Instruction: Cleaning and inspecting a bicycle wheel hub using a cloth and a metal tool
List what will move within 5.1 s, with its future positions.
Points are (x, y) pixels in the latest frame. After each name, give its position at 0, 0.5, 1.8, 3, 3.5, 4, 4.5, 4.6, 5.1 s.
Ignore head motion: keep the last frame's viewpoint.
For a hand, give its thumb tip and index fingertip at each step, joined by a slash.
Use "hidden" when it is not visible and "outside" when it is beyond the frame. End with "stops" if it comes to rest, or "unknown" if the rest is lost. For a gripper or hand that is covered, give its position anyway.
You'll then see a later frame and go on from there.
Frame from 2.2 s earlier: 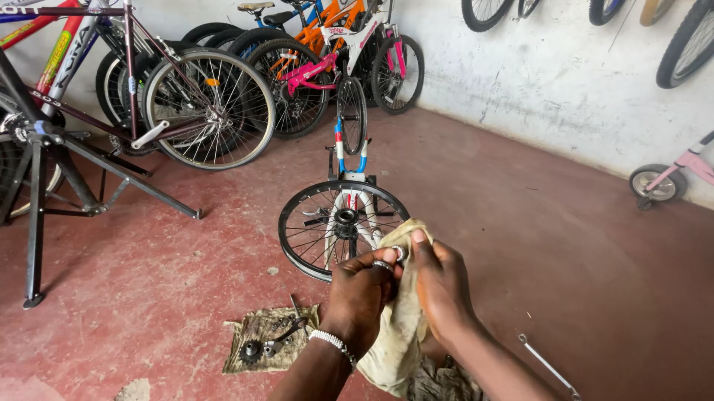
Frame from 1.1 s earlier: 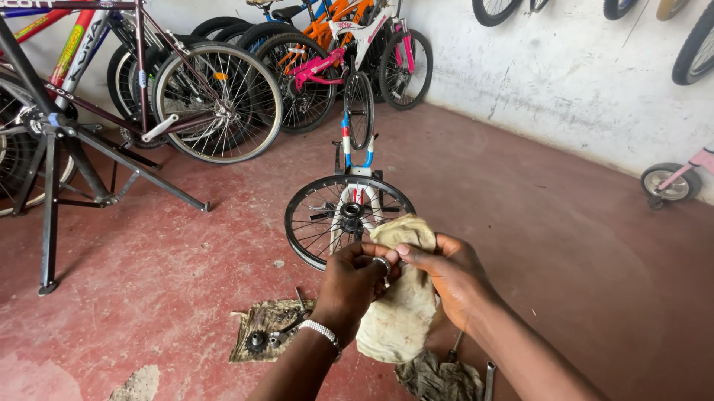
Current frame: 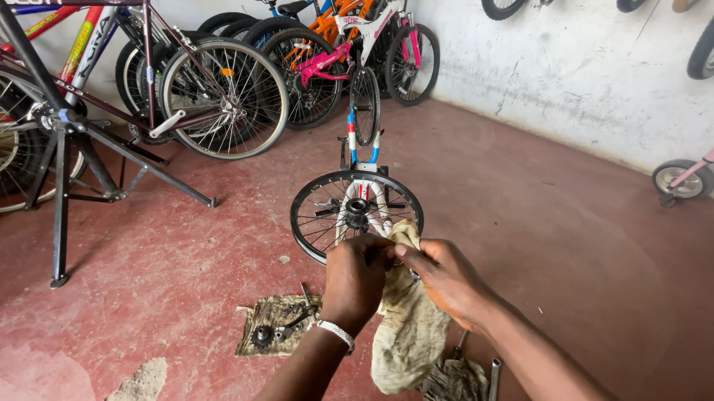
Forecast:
pale yellow cleaning cloth: (408, 317) (418, 306) (399, 277) (405, 278) (395, 304) (410, 308) (395, 299) (399, 302) (398, 274)
small metal bearing rings: (396, 262) (400, 265) hidden hidden hidden (402, 241) (393, 245) (393, 242) (401, 236)
left hand: (390, 257)/(391, 251) (373, 247)/(389, 257) (391, 240)/(394, 246) (393, 245)/(403, 247) (379, 256)/(392, 253) (392, 234)/(406, 233) (381, 232)/(385, 230) (371, 228)/(386, 251) (377, 232)/(392, 241)
right hand: (401, 252)/(391, 266) (402, 245)/(409, 260) (408, 249)/(412, 239) (425, 253)/(417, 230) (405, 279)/(401, 259) (417, 234)/(412, 225) (401, 246)/(391, 238) (398, 243)/(390, 234) (407, 239)/(414, 207)

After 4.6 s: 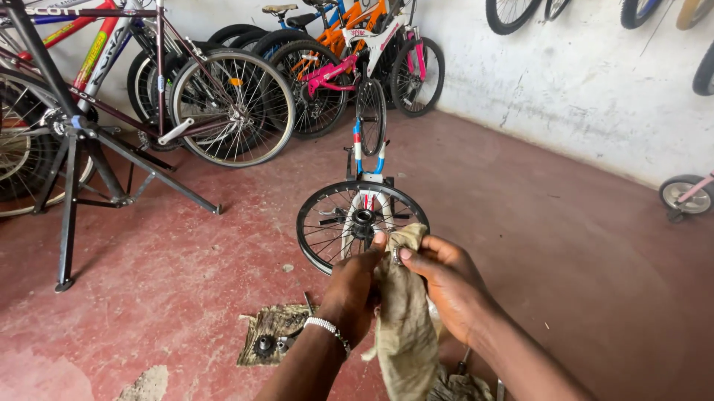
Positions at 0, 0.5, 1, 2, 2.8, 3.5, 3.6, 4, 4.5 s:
pale yellow cleaning cloth: (404, 317) (403, 289) (400, 309) (406, 323) (417, 321) (410, 322) (409, 323) (403, 325) (424, 339)
small metal bearing rings: (398, 256) (407, 250) (425, 238) (412, 249) (408, 257) (409, 256) (409, 257) (411, 260) (423, 264)
left hand: (377, 241)/(392, 265) (382, 246)/(398, 255) (390, 253)/(393, 278) (388, 248)/(400, 257) (393, 240)/(406, 256) (391, 240)/(405, 255) (392, 241)/(403, 258) (397, 244)/(408, 256) (396, 264)/(423, 266)
right hand: (403, 257)/(395, 248) (413, 254)/(420, 222) (426, 244)/(429, 238) (406, 257)/(410, 257) (426, 250)/(415, 253) (423, 250)/(409, 250) (421, 251)/(409, 249) (416, 265)/(412, 248) (411, 248)/(409, 269)

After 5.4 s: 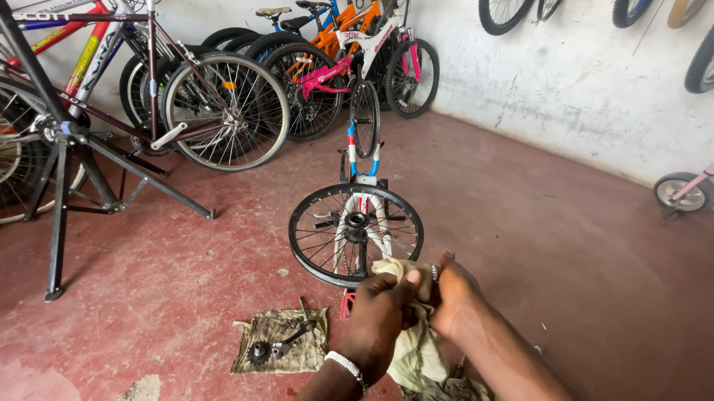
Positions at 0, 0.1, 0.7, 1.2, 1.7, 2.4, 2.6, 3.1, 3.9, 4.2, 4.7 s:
pale yellow cleaning cloth: (415, 329) (410, 335) (418, 319) (399, 355) (415, 338) (417, 341) (406, 357) (399, 364) (412, 325) (409, 315) (387, 338)
small metal bearing rings: (434, 273) hidden hidden hidden (377, 307) hidden hidden hidden (395, 277) (396, 271) hidden
left hand: (411, 274)/(420, 290) (402, 272)/(411, 282) (367, 256)/(387, 258) (402, 263)/(415, 266) (379, 262)/(390, 278) (405, 281)/(409, 273) (391, 275)/(403, 275) (398, 270)/(398, 263) (383, 253)/(413, 270) (383, 261)/(402, 271) (380, 271)/(387, 293)
right hand: (453, 254)/(435, 270) (443, 241)/(412, 267) (413, 258)/(414, 263) (390, 291)/(387, 278) (390, 272)/(401, 278) (411, 251)/(415, 256) (401, 272)/(411, 265) (415, 272)/(427, 261) (402, 277)/(392, 264) (432, 247)/(434, 250) (400, 257)/(386, 267)

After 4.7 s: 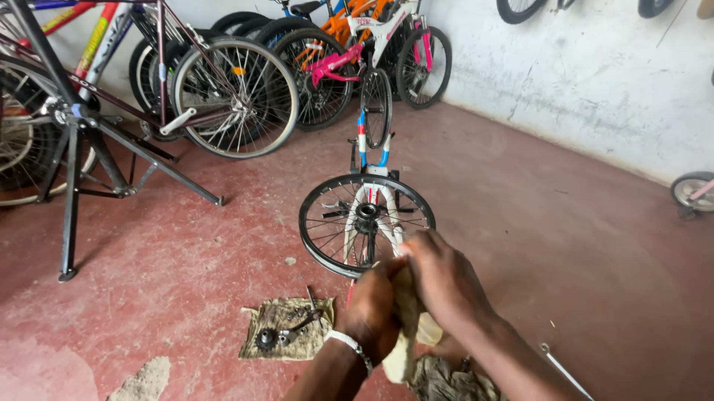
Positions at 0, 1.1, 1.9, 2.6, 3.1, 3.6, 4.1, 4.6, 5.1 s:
pale yellow cleaning cloth: (403, 323) (428, 327) (426, 328) (438, 324) (412, 261) (412, 246) (405, 257) (416, 289) (407, 314)
small metal bearing rings: hidden hidden hidden hidden (412, 274) (423, 254) (435, 233) hidden hidden
left hand: (397, 256)/(405, 278) (420, 257)/(437, 263) (428, 270)/(437, 270) (441, 275)/(452, 276) (392, 251)/(414, 247) (393, 238)/(417, 239) (408, 243)/(422, 244) (408, 238)/(425, 254) (402, 281)/(408, 293)
right hand: (417, 243)/(403, 253) (441, 227)/(431, 258) (452, 231)/(431, 261) (443, 235)/(428, 250) (461, 222)/(454, 241) (407, 283)/(415, 286) (433, 241)/(426, 237) (420, 243)/(411, 249) (423, 243)/(423, 282)

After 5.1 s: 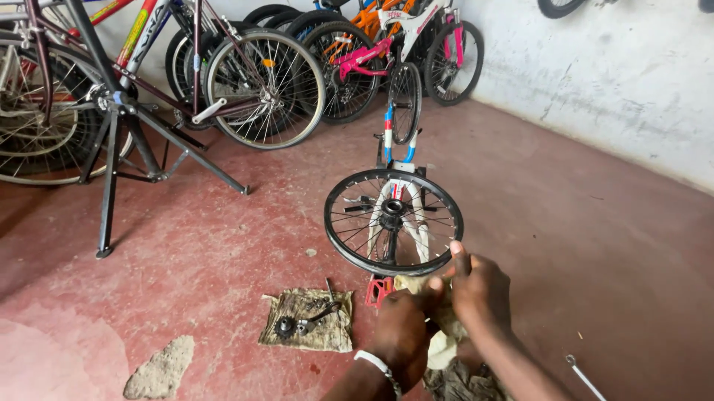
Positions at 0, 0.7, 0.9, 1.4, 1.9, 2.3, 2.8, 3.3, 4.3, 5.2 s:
pale yellow cleaning cloth: (437, 317) (384, 355) (358, 375) (332, 369) (336, 380) (346, 358) (488, 315) (459, 213) (446, 214) (484, 270)
small metal bearing rings: hidden hidden (374, 343) (346, 336) (335, 331) stops
black spoked wheel with hub: (393, 221) (393, 221) (393, 221) (393, 221) (393, 221) (393, 221) (393, 221) (396, 219) (399, 220) (409, 223)
left hand: (434, 284)/(440, 296) (367, 350)/(380, 357) (338, 364)/(356, 364) (312, 362)/(324, 362) (314, 370)/(325, 371) (326, 336)/(341, 338) (323, 233)/(320, 254) (343, 206)/(349, 223) (396, 229)/(383, 200) (495, 220)/(480, 224)
right hand: (457, 245)/(454, 285) (410, 353)/(403, 357) (370, 330)/(367, 333) (342, 344)/(344, 335) (347, 326)/(343, 323) (356, 308)/(331, 334) (460, 281)/(457, 286) (405, 207)/(401, 203) (414, 214)/(407, 206) (514, 175)/(499, 195)

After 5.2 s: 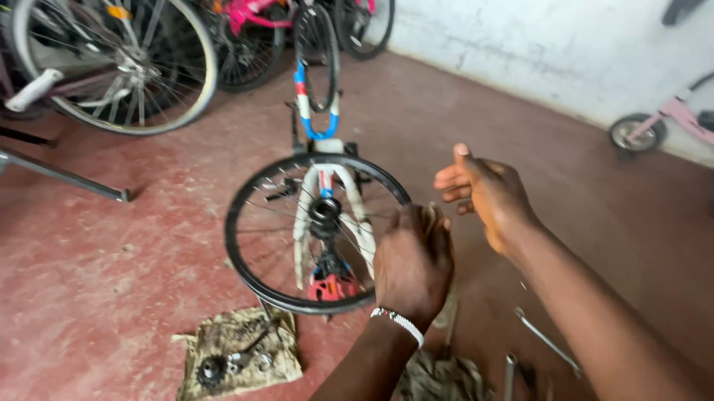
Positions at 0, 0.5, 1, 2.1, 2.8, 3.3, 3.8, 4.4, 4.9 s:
pale yellow cleaning cloth: (444, 295) (394, 339) (385, 345) (225, 316) (231, 315) (228, 317) (301, 322) (248, 327) (216, 307)
black spoked wheel with hub: (324, 228) (324, 228) (324, 228) (326, 236) (330, 238) (326, 238) (327, 236) (331, 236) (321, 212)
thin metal rod tool: hidden (573, 379) hidden (345, 285) (343, 280) (313, 275) (333, 209) (336, 163) (339, 136)
left hand: (450, 223)/(429, 226) (464, 330)/(457, 327) (462, 312)/(451, 310) (301, 263)/(289, 217) (303, 272)/(292, 226) (300, 268)/(289, 226) (298, 266)/(286, 244) (318, 267)/(305, 276) (310, 246)/(291, 249)
right hand: (460, 149)/(444, 177) (449, 348)/(456, 371) (490, 334)/(487, 366) (357, 264)/(341, 253) (349, 258)/(336, 250) (326, 254)/(317, 245) (349, 213)/(345, 193) (357, 174)/(357, 179) (367, 154)/(364, 159)

